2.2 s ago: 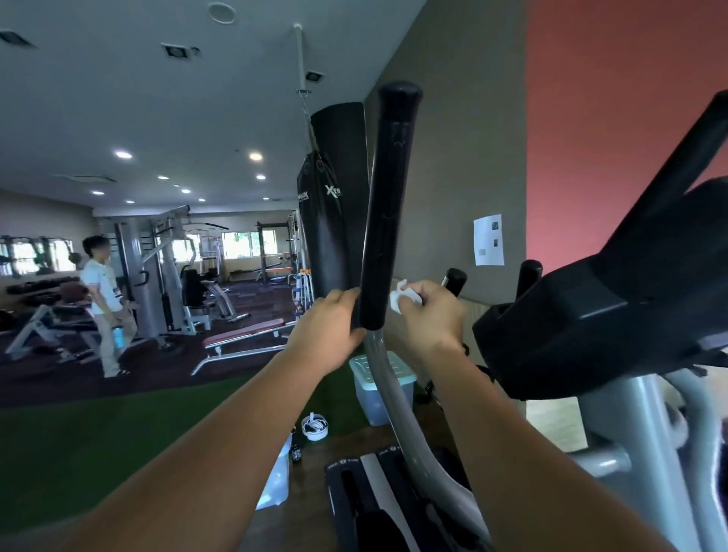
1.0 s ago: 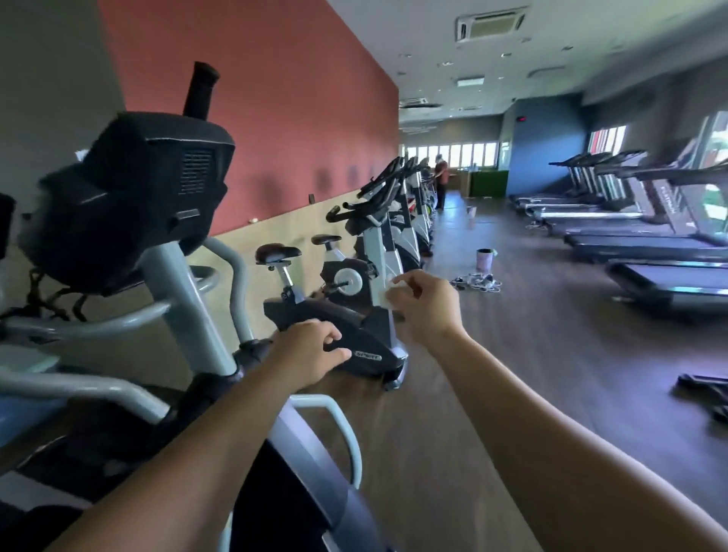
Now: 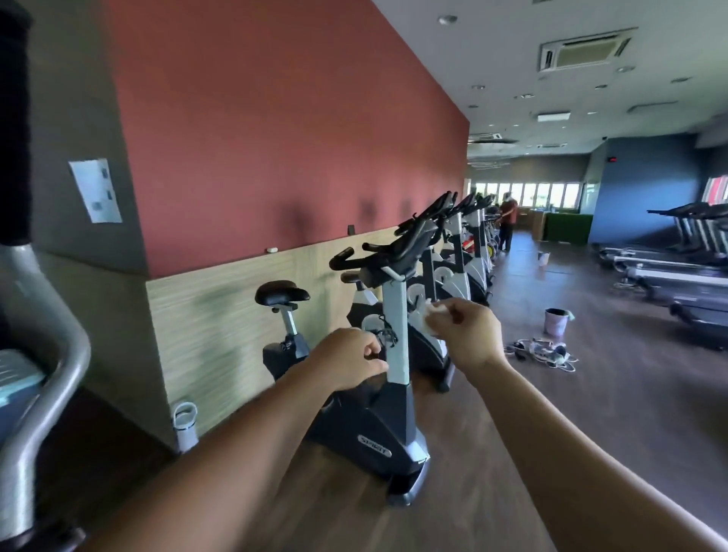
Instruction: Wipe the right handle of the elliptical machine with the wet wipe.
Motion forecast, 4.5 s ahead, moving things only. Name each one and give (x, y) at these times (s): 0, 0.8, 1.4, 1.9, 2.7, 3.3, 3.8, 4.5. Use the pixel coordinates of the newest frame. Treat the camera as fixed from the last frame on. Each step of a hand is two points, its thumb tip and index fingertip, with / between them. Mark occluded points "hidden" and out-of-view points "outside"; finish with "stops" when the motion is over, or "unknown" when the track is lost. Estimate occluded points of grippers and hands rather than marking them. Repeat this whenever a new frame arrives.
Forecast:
white wet wipe: (430, 316) (216, 191) (76, 52) (52, 58) (44, 75) (6, 36) (38, 96) (42, 82)
left hand: (388, 363)/(378, 351) (189, 237)/(166, 231) (64, 89)/(17, 27) (33, 104)/(9, 17) (19, 111)/outside (17, 117)/outside (14, 126)/outside (19, 158)/outside
right hand: (431, 312)/(431, 319) (216, 192)/(215, 191) (78, 56)/(70, 48) (58, 67)/(49, 61) (52, 81)/(33, 68) (24, 53)/(6, 39) (45, 103)/(29, 93) (52, 93)/(40, 82)

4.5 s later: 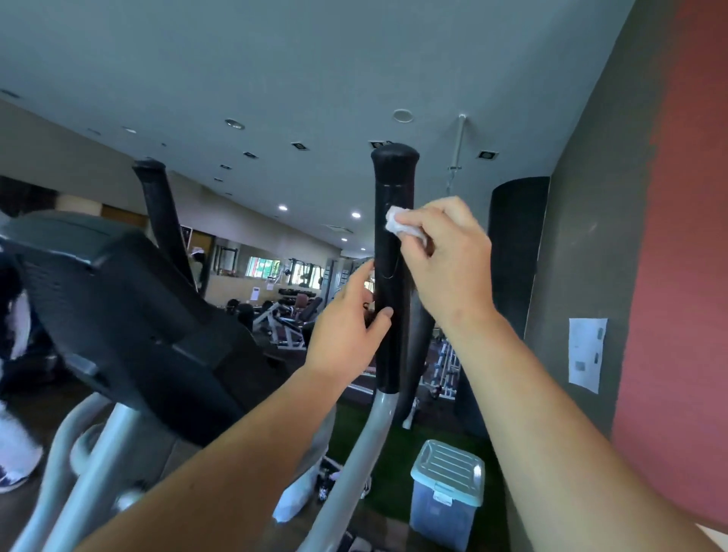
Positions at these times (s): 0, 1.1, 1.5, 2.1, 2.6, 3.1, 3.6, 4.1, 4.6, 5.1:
white wet wipe: (402, 223) (383, 302) (396, 328) (385, 296) (372, 320) (393, 371) (387, 390) (424, 409) (517, 407) (535, 388)
left hand: (387, 307)/(373, 259) (380, 333)/(370, 283) (380, 345)/(371, 293) (380, 371)/(371, 316) (375, 379)/(371, 327) (383, 388)/(371, 330) (382, 407)/(377, 350) (390, 446)/(381, 424) (493, 466)/(471, 437) (517, 426)/(497, 418)
right hand: (411, 234)/(399, 224) (387, 311)/(380, 298) (397, 334)/(389, 322) (392, 308)/(386, 296) (377, 327)/(374, 321) (398, 382)/(392, 372) (386, 395)/(388, 396) (425, 416)/(422, 408) (514, 403)/(516, 405) (532, 388)/(533, 389)

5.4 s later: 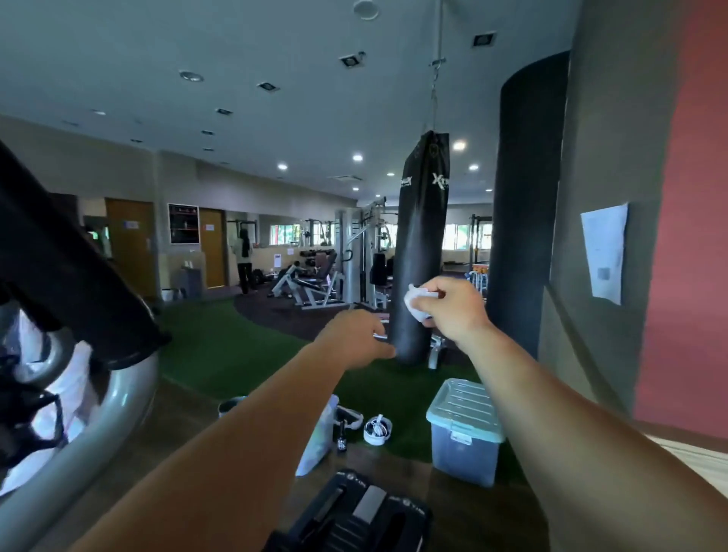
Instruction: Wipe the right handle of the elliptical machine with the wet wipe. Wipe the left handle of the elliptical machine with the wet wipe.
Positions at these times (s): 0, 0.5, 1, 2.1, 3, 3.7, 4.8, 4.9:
white wet wipe: (419, 302) (329, 258) (131, 127) outside outside outside (75, 190) (115, 189)
left hand: (395, 354)/(376, 347) (317, 297)/(297, 289) (139, 159)/(104, 135) unknown
right hand: (415, 305)/(415, 301) (327, 260)/(328, 257) (122, 117)/(135, 135) outside outside outside (82, 193)/(64, 188) (122, 193)/(104, 188)

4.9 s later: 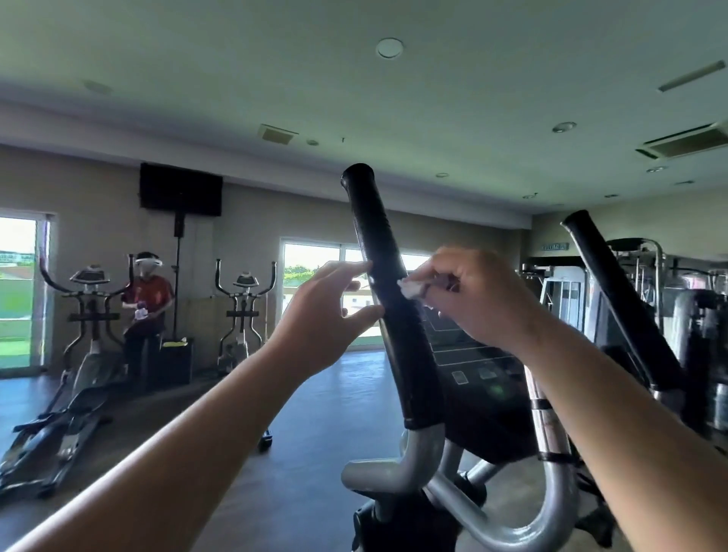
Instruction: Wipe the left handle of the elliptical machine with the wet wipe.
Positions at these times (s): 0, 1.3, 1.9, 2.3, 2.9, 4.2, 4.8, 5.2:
white wet wipe: (412, 287) (426, 298) (454, 389) (440, 405) (579, 329) (533, 399) (523, 420) (545, 453)
left hand: (379, 306)/(371, 259) (396, 353)/(381, 287) (409, 389)/(408, 327) (415, 405)/(414, 344) (555, 376)/(524, 320) (574, 516)/(558, 489) (576, 516)/(555, 482) (577, 537)/(559, 507)
right hand: (408, 289)/(403, 287) (422, 300)/(424, 294) (449, 386)/(467, 404) (443, 406)/(444, 411) (575, 320)/(583, 338) (556, 408)/(541, 397) (532, 420)/(536, 421) (568, 470)/(553, 451)

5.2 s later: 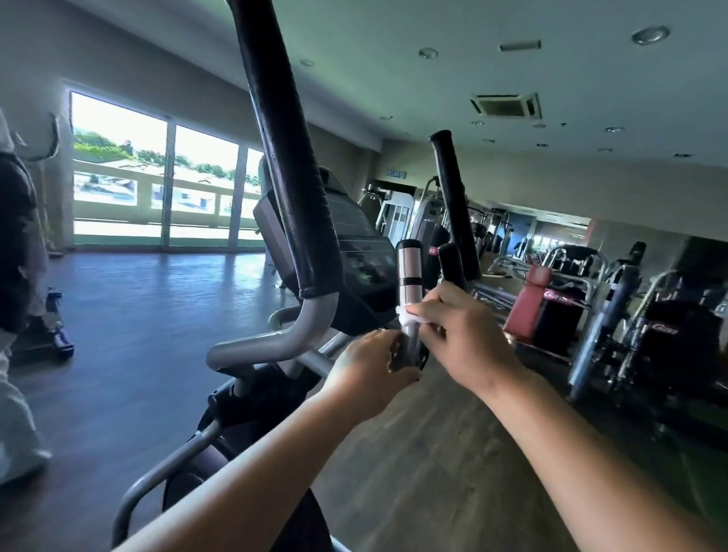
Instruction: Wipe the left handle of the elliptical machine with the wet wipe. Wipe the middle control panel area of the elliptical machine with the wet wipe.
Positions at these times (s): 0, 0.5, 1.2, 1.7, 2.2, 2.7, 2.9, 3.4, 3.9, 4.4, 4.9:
white wet wipe: (407, 315) (378, 371) outside outside outside (34, 209) (90, 214) (204, 221) (290, 239) (370, 257) (449, 273)
left hand: (418, 369)/(407, 352) (361, 433)/(336, 388) outside outside outside (5, 248)/(6, 238) (63, 244)/(69, 237) (188, 242)/(195, 238) (273, 256)/(280, 256) (357, 273)/(367, 278) (440, 295)/(449, 299)
right hand: (421, 325)/(414, 313) (378, 374)/(378, 370) outside outside outside (34, 203)/(32, 210) (88, 207)/(89, 215) (204, 221)/(204, 221) (290, 240)/(289, 241) (370, 256)/(368, 261) (449, 271)/(446, 276)

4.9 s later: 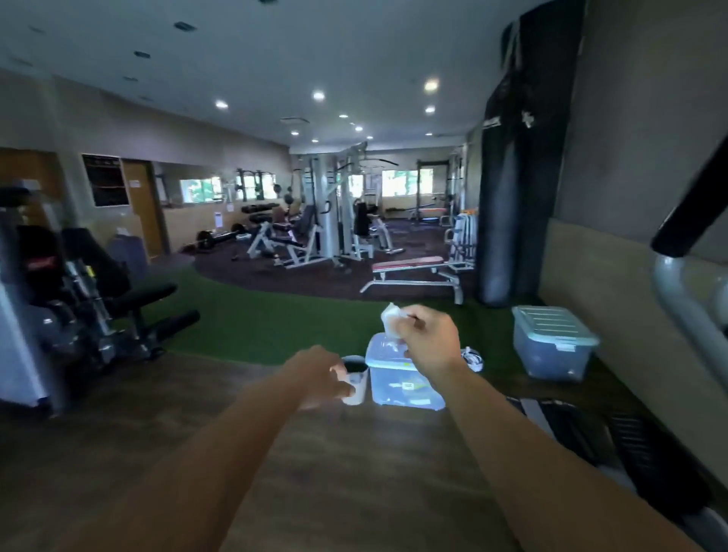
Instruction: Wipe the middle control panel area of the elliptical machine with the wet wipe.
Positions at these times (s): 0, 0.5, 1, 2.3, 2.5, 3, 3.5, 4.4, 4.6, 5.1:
white wet wipe: (394, 319) (473, 267) (561, 243) outside outside outside outside outside outside (727, 227)
left hand: (352, 393)/(344, 381) (443, 305)/(440, 303) (532, 278)/(534, 275) outside outside outside outside outside outside (719, 278)/outside
right hand: (392, 317)/(394, 331) (473, 263)/(473, 271) (561, 243)/(558, 249) outside outside outside outside outside outside (727, 221)/(725, 236)

